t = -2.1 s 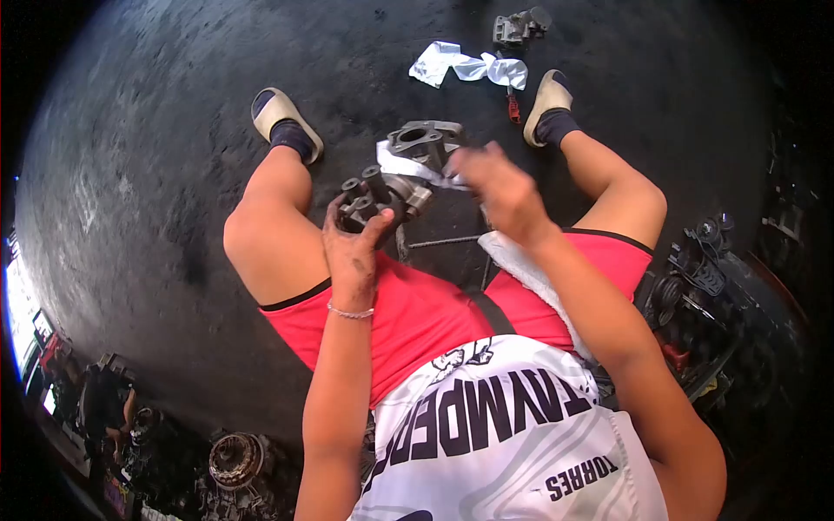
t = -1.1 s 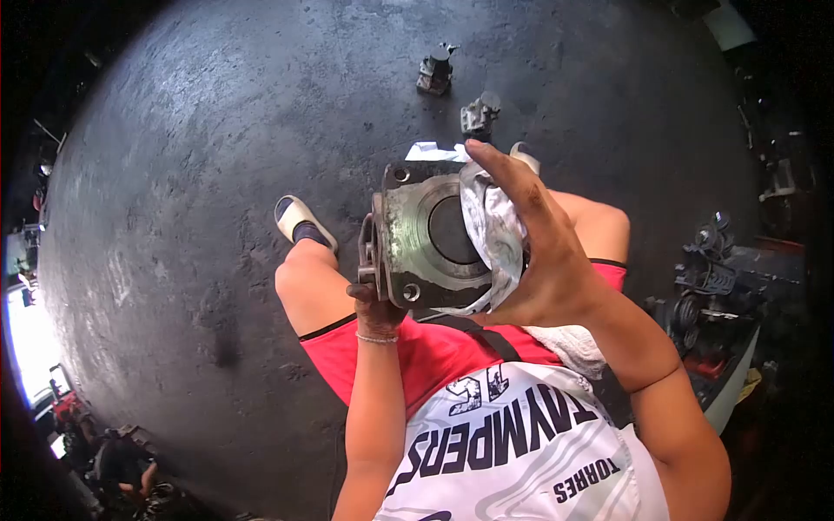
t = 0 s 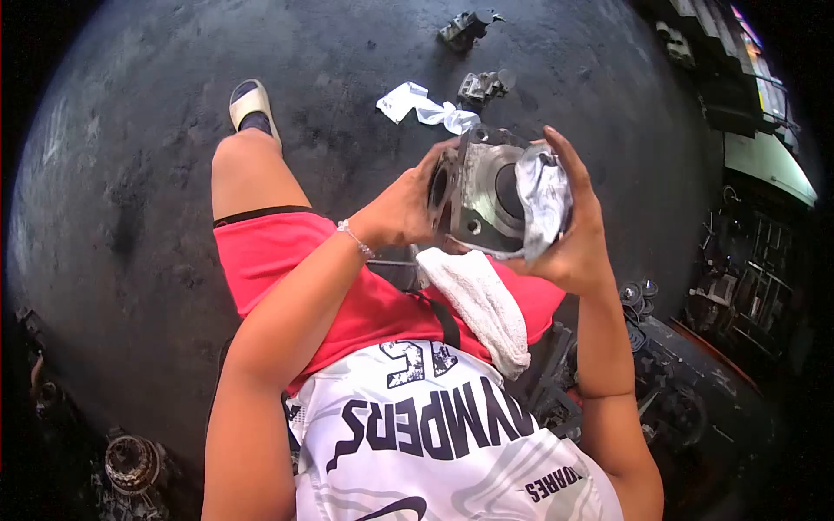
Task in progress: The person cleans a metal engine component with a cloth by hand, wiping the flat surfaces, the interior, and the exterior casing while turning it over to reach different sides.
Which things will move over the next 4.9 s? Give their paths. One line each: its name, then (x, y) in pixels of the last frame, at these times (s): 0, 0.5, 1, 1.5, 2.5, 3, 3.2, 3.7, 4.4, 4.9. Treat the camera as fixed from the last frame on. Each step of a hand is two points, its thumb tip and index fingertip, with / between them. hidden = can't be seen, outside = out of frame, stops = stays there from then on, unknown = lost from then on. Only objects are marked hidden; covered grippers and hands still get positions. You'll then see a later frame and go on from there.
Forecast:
grey metal engine component: (489, 195) (534, 217) (499, 213) (461, 205) (437, 176) (419, 178) (409, 164) (404, 164) (394, 178) (391, 189)
stained white wiping cloth: (542, 199) (577, 218) (562, 174) (667, 185) (446, 151) (427, 135) (438, 145) (425, 129) (467, 159) (421, 124)
left hand: (466, 250)/(465, 145) (503, 267)/(501, 183) (460, 276)/(468, 168) (413, 247)/(452, 166) (449, 218)/(416, 149) (429, 211)/(402, 148) (420, 197)/(387, 139) (412, 208)/(384, 139) (390, 234)/(357, 151) (409, 235)/(367, 152)
right hand: (503, 260)/(548, 135) (555, 275)/(576, 192) (589, 159)/(583, 159) (704, 181)/(700, 168) (469, 164)/(456, 135) (444, 130)/(438, 110) (451, 160)/(443, 136) (449, 119)/(443, 105) (500, 162)/(477, 150) (450, 151)/(434, 124)

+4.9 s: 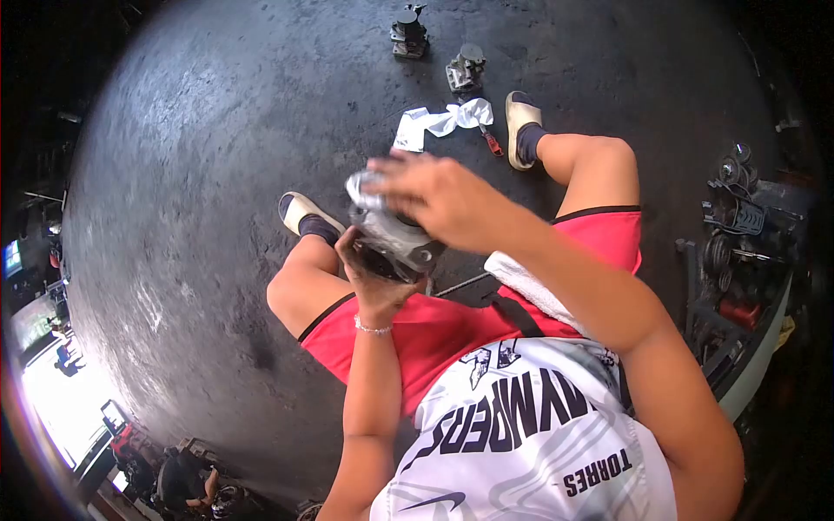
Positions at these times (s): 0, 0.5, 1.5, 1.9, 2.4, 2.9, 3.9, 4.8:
grey metal engine component: (394, 241) (398, 229) (420, 208) (414, 209) (417, 205) (408, 209) stops
stained white wiping cloth: (369, 190) (375, 220) (420, 144) (425, 159) (406, 159) (407, 169) (455, 202) (422, 178)
left hand: (431, 266)/(357, 228) (430, 253)/(374, 214) (437, 246)/(395, 207) (431, 239)/(385, 197) (443, 242)/(391, 195) (432, 223)/(392, 192) (381, 208)/(387, 187) (380, 202)/(379, 183)
right hand: (392, 205)/(369, 191) (400, 225)/(377, 204) (422, 156)/(411, 146) (421, 152)/(407, 149) (404, 155)/(390, 150) (400, 164)/(392, 154) (465, 199)/(461, 185) (416, 174)/(418, 164)

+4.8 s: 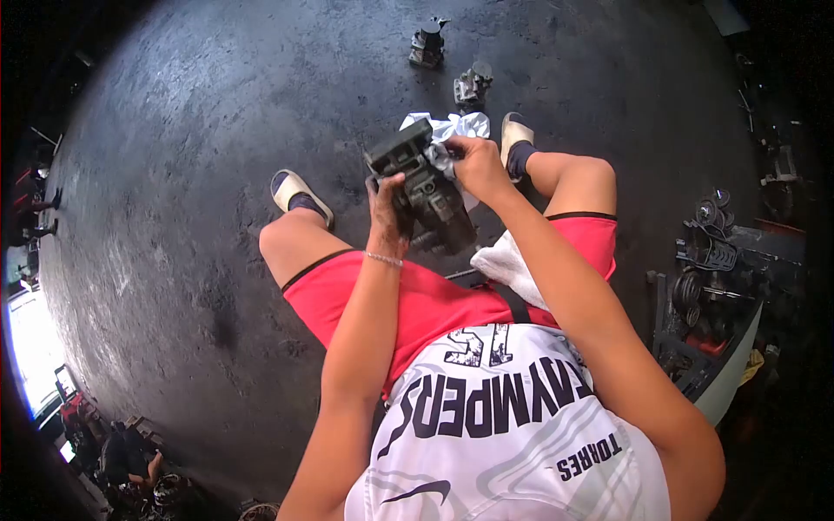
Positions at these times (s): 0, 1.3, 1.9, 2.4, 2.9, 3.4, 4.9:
grey metal engine component: (422, 191) (422, 197) (430, 215) (424, 206) (428, 200) (420, 200) (416, 220)
stained white wiping cloth: (443, 159) (474, 118) (419, 136) (410, 136) (425, 139) (422, 140) (433, 170)
left hand: (399, 174)/(397, 160) (384, 184)/(415, 159) (393, 187)/(418, 168) (396, 189)/(418, 167) (393, 183)/(410, 162) (393, 191)/(397, 170) (381, 207)/(416, 198)
right hand: (439, 153)/(441, 146) (504, 122)/(487, 105) (431, 165)/(424, 149) (419, 167)/(433, 154) (448, 145)/(448, 138) (446, 151)/(442, 141) (438, 192)/(437, 176)

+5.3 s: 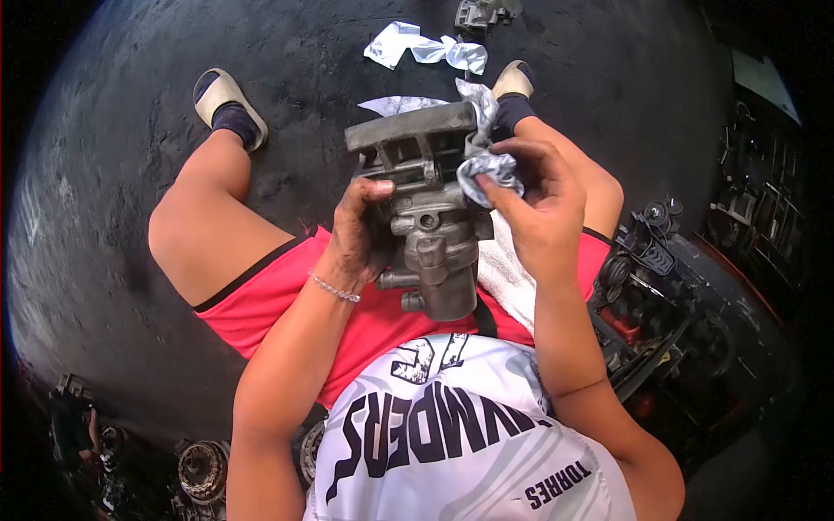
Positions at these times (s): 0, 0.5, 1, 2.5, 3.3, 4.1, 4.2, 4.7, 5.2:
grey metal engine component: (424, 211) (421, 203) (427, 199) (417, 223) (394, 181) (398, 173) (388, 169) (392, 178) (379, 175)
stained white wiping cloth: (482, 154) (536, 133) (510, 129) (424, 163) (453, 150) (458, 143) (453, 145) (456, 158) (448, 144)
left hand: (381, 184)/(421, 165) (379, 169)/(427, 150) (374, 159)/(427, 142) (372, 172)/(413, 167) (350, 167)/(402, 160) (361, 163)/(397, 154) (356, 163)/(393, 155) (360, 175)/(392, 169) (342, 168)/(388, 155)
right hand: (484, 184)/(498, 148) (603, 174)/(616, 120) (543, 177)/(590, 112) (463, 187)/(419, 159) (461, 209)/(454, 166) (472, 198)/(462, 156) (467, 201)/(453, 160) (473, 220)/(429, 205) (465, 193)/(461, 138)

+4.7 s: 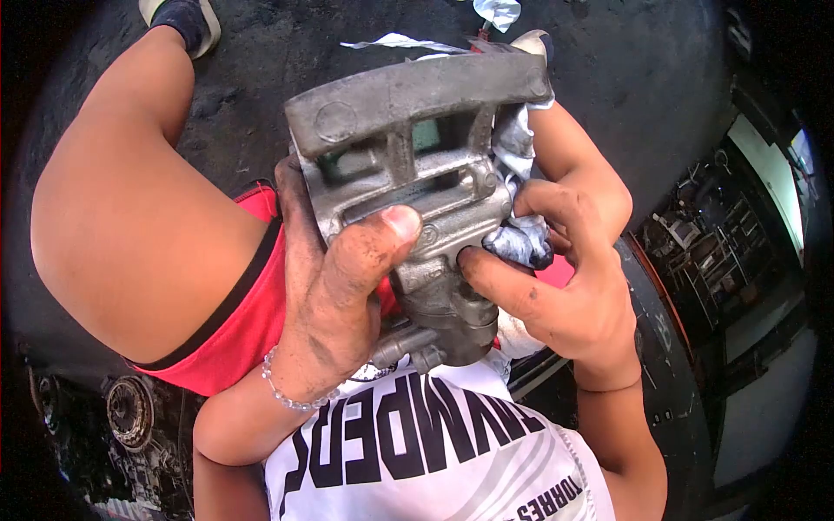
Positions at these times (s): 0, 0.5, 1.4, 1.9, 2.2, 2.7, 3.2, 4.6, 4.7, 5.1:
grey metal engine component: (424, 202) (415, 209) (405, 191) (414, 164) (436, 172) (460, 198) (475, 210) (645, 336) (650, 360) (552, 269)
stained white wiping cloth: (519, 195) (524, 181) (495, 222) (522, 199) (554, 180) (553, 310) (587, 388) (535, 394) (547, 404) (541, 317)
left hand: (388, 210)/(410, 166) (369, 208)/(418, 152) (364, 171)/(392, 120) (338, 134)/(399, 85) (349, 146)/(426, 96) (384, 160)/(469, 114) (402, 179)/(483, 131) (573, 515)/(652, 515) (551, 468)/(628, 369) (515, 349)/(533, 225)
right hand: (507, 280)/(472, 266) (519, 256)/(555, 192) (468, 279)/(503, 214) (523, 214)/(478, 184) (581, 215)/(574, 188) (515, 314)/(555, 314) (591, 407)/(633, 368) (527, 400)/(625, 323) (520, 404)/(645, 354) (513, 345)/(557, 285)

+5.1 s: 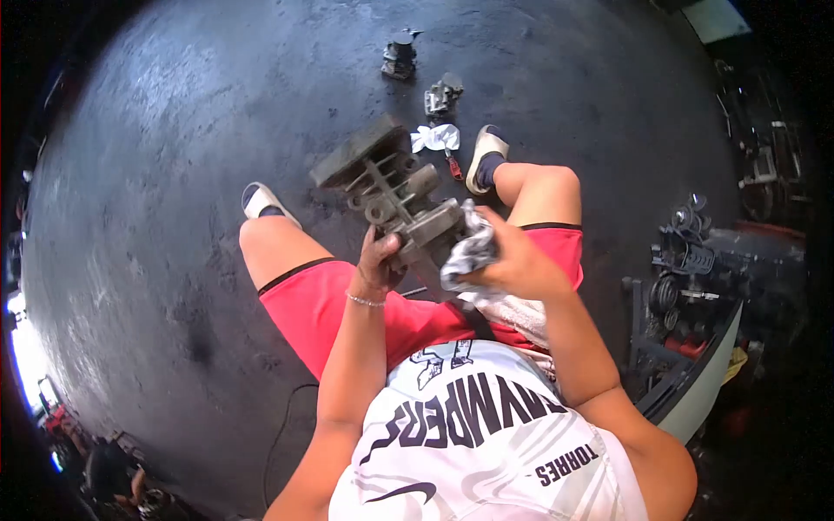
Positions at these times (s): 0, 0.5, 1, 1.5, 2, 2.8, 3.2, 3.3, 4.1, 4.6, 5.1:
grey metal engine component: (395, 198) (372, 200) (386, 209) (391, 209) (396, 212) (409, 214) (412, 220) (414, 217) (412, 216) (417, 217) (419, 234)
stained white wiping cloth: (470, 250) (373, 233) (411, 225) (421, 226) (426, 232) (437, 230) (437, 234) (435, 235) (494, 177) (413, 244) (426, 244)
left hand: (397, 243)/(410, 200) (349, 237)/(385, 188) (380, 248)/(376, 184) (385, 247)/(373, 192) (395, 242)/(379, 194) (382, 222)/(390, 196) (398, 227)/(390, 200) (409, 224)/(393, 201) (383, 213)/(410, 193) (370, 218)/(420, 211) (368, 229)/(424, 213)
right hand: (460, 281)/(462, 222) (397, 249)/(365, 186) (398, 229)/(411, 154) (404, 229)/(416, 153) (406, 233)/(423, 161) (426, 227)/(435, 168) (421, 230)/(436, 169) (416, 230)/(439, 169) (525, 147)/(512, 114) (424, 268)/(434, 242) (458, 250)/(428, 228)

